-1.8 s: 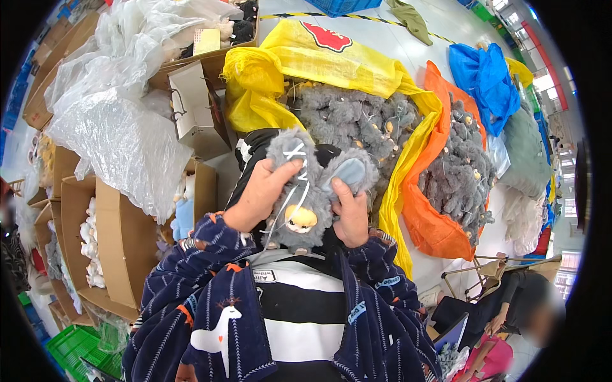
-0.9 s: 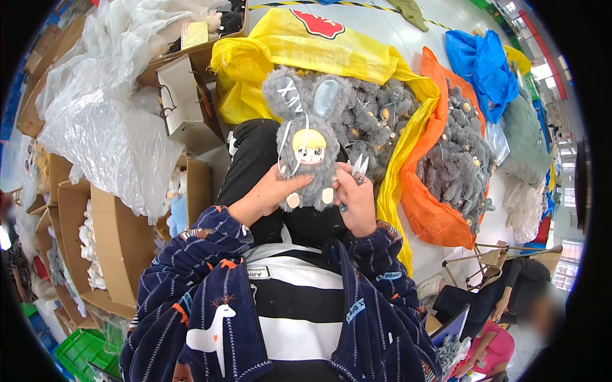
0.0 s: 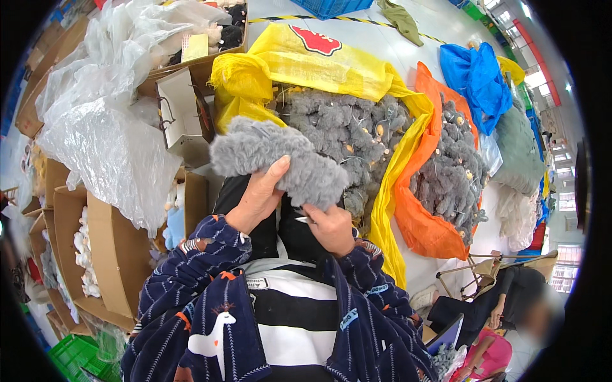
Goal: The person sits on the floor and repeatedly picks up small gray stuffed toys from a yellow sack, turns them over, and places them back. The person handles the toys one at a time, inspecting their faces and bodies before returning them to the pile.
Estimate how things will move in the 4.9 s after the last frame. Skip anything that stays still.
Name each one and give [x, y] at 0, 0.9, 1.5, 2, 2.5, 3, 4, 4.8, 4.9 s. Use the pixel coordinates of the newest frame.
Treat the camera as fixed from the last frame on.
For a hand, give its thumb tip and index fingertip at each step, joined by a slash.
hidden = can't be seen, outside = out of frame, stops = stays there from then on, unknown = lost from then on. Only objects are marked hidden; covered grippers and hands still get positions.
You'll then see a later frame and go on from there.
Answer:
gray plush bunny doll: [282, 160] [340, 165] hidden hidden hidden hidden hidden hidden hidden
gray plush bunny doll: hidden hidden [345, 205] [361, 192] [303, 171] [299, 206] [311, 171] [306, 153] [307, 153]
small metal thread snips: [305, 220] [358, 229] [373, 213] [381, 203] [340, 218] [337, 195] [334, 208] [343, 190] [342, 188]
left hand: [288, 159]/[292, 142] [288, 151]/[297, 147] [298, 174]/[304, 174] [306, 181]/[312, 182] [304, 182]/[306, 163] [298, 187]/[302, 175] [306, 202]/[308, 186] [307, 184]/[311, 170] [307, 184]/[310, 170]
right hand: [312, 213]/[308, 207] [377, 200]/[369, 190] [341, 220]/[352, 206] [370, 197]/[371, 194] [325, 224]/[323, 205] [313, 191]/[315, 180] [322, 208]/[328, 204] [339, 198]/[339, 189] [327, 204]/[331, 192]

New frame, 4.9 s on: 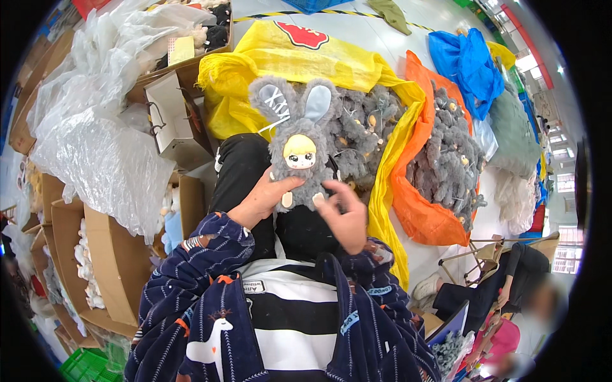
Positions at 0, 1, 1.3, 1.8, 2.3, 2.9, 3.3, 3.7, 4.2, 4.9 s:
gray plush bunny doll: [300, 148] [288, 149] [287, 152] [362, 164] hidden hidden hidden hidden hidden hidden
gray plush bunny doll: hidden hidden hidden hidden hidden [314, 143] [346, 165] [336, 189] [314, 192] [311, 207]
gray plush bunny doll: hidden hidden hidden hidden hidden hidden hidden [355, 138] [330, 142] [329, 142]
small metal thread snips: [338, 181] [334, 197] [333, 201] [376, 225] [348, 174] [326, 152] [379, 177] [292, 238] [358, 210] [328, 174]
left hand: [302, 180]/[305, 165] [286, 161]/[289, 141] [298, 181]/[287, 151] [289, 171]/[295, 158] [298, 182]/[304, 178] [297, 191]/[303, 188] [296, 177]/[301, 163] [314, 203]/[315, 185] [303, 221]/[315, 200] [305, 231]/[305, 197]
right hand: [324, 198]/[327, 186] [313, 211]/[314, 203] [311, 207]/[319, 187] [398, 200]/[390, 196] [336, 172]/[337, 170] [315, 146]/[316, 151] [361, 178]/[366, 173] [298, 241]/[300, 225] [342, 208]/[346, 193] [323, 175]/[328, 165]

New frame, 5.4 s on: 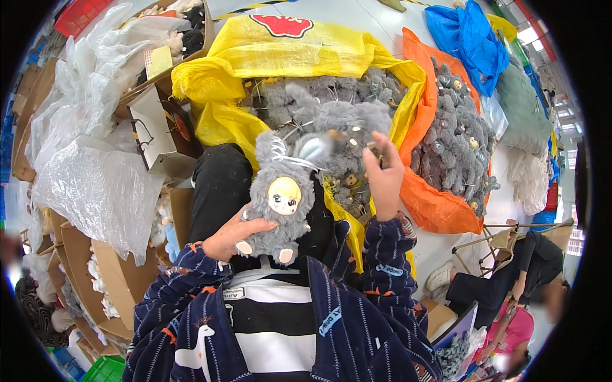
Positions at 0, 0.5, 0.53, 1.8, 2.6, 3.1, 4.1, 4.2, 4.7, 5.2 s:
gray plush bunny doll: [283, 191] [299, 201] [299, 202] [296, 180] [258, 164] [231, 170] [305, 162] [389, 121] hidden hidden
gray plush bunny doll: hidden hidden hidden hidden hidden hidden [347, 131] [347, 131] [341, 138] [291, 167]
small metal thread snips: [377, 155] [364, 178] [367, 178] [403, 174] [296, 224] [282, 239] [367, 185] [389, 191] [365, 147] hidden
left hand: [277, 226]/[282, 200] [287, 240]/[294, 217] [287, 239]/[295, 216] [282, 217]/[290, 195] [266, 192]/[269, 175] [241, 188]/[250, 165] [265, 168]/[271, 157] [267, 170]/[272, 160] [275, 183]/[282, 180] [261, 167]/[281, 163]
right hand: [370, 150]/[373, 140] [337, 173]/[337, 175] [338, 172]/[338, 174] [377, 165]/[379, 150] [280, 231]/[278, 217] [283, 233]/[276, 227] [356, 186]/[344, 175] [406, 170]/[394, 159] [351, 149]/[357, 146] [327, 191]/[319, 178]

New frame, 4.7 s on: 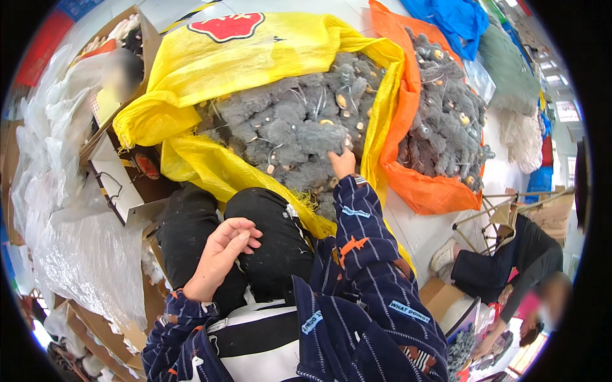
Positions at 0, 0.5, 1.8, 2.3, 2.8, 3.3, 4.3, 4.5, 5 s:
gray plush bunny doll: [318, 138] [260, 205] [260, 243] [257, 248] [259, 252] [258, 252] [266, 250] [271, 248] [274, 246]
small metal thread snips: [346, 145] hidden [332, 220] [284, 218] hidden hidden [296, 223] [293, 216] [295, 241]
left hand: [244, 233]/[253, 226] [225, 222]/[248, 206] [235, 235]/[242, 222] [237, 228]/[234, 211] [236, 230]/[234, 211] [237, 231]/[234, 211] [255, 284]/[255, 247] [263, 294]/[255, 252] [274, 288]/[273, 261]
right hand: [330, 151]/[336, 144] [303, 229]/[291, 220] [292, 215]/[300, 200] [255, 227]/[257, 227] [256, 238]/[255, 221] [252, 230]/[254, 214] [298, 227]/[288, 220] [278, 223]/[281, 206] [314, 216]/[312, 212]

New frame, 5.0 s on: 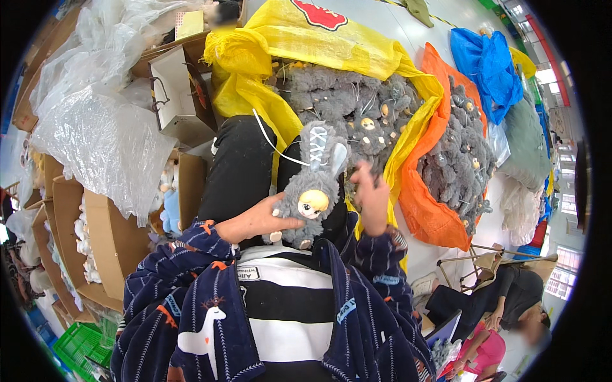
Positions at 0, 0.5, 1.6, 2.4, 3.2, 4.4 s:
gray plush bunny doll: [312, 191] [304, 152] [312, 176] stops
small metal thread snips: [343, 182] [339, 203] [334, 177] [332, 170] [343, 168] hidden
left hand: [303, 225]/[306, 204] [302, 183]/[306, 170] [312, 203]/[312, 159] [313, 202]/[312, 159] stops
right hand: [359, 172]/[355, 172] [323, 197]/[327, 185] [334, 183]/[336, 171] [336, 176]/[338, 170] [332, 181]/[334, 169] [328, 178]/[332, 169]

